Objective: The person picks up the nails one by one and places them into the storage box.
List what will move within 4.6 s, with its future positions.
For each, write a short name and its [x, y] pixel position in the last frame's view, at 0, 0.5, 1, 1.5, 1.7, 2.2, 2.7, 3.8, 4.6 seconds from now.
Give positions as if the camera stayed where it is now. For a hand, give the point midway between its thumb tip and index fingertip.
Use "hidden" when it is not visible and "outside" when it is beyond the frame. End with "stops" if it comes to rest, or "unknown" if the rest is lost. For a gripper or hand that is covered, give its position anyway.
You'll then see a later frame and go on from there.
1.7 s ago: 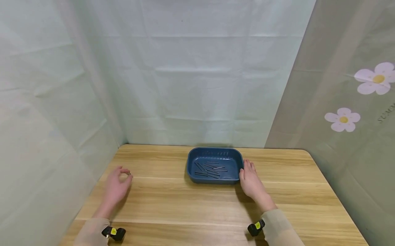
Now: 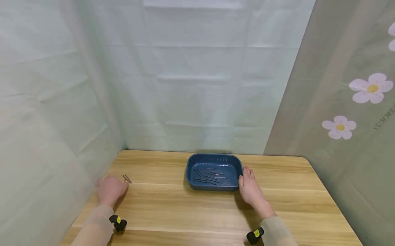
thin dark metal nail: [125, 182] [124, 183] [137, 176] [161, 172] [170, 173] [187, 173] hidden hidden hidden
left hand: [113, 187] [115, 188] [129, 185] [151, 180] [161, 180] [177, 179] [187, 180] [195, 179] [205, 178]

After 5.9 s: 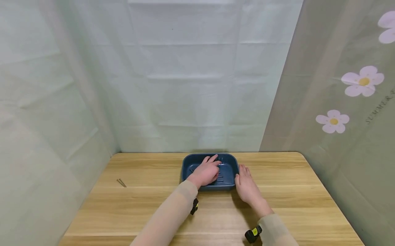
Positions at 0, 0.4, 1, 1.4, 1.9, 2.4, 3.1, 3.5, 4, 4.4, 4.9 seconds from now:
left hand: [209, 178] [207, 177] [183, 175] [152, 175] [119, 181] [110, 186] [112, 187] [111, 185] [110, 189] stops

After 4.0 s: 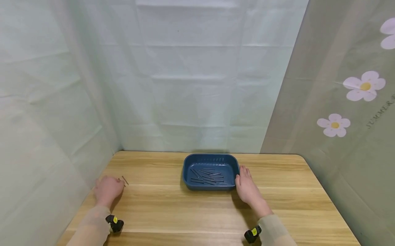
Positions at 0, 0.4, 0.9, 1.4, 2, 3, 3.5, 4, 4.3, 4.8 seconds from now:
thin dark metal nail: [119, 179] [121, 179] [121, 181] [146, 174] [179, 166] hidden hidden hidden hidden hidden
left hand: [112, 186] [110, 186] [109, 186] [120, 182] [170, 172] [204, 181] [206, 179] [208, 177] [209, 174] [210, 174]

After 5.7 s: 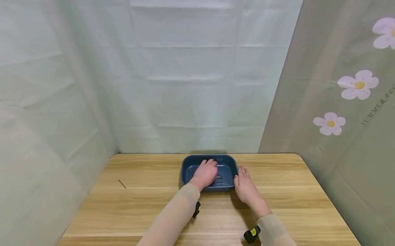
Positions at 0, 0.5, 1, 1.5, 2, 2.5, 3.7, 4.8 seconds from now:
left hand: [209, 174] [209, 173] [208, 172] [197, 168] [142, 174] [114, 185] stops

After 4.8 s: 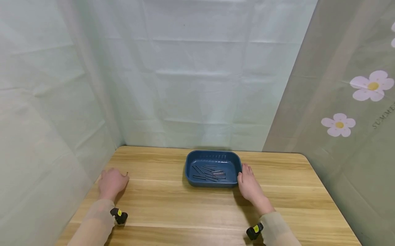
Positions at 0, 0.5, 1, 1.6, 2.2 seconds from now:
thin dark metal nail: [127, 174] [131, 173] [142, 171] [161, 165] [191, 163]
left hand: [116, 178] [121, 179] [134, 175] [151, 170] [181, 169]

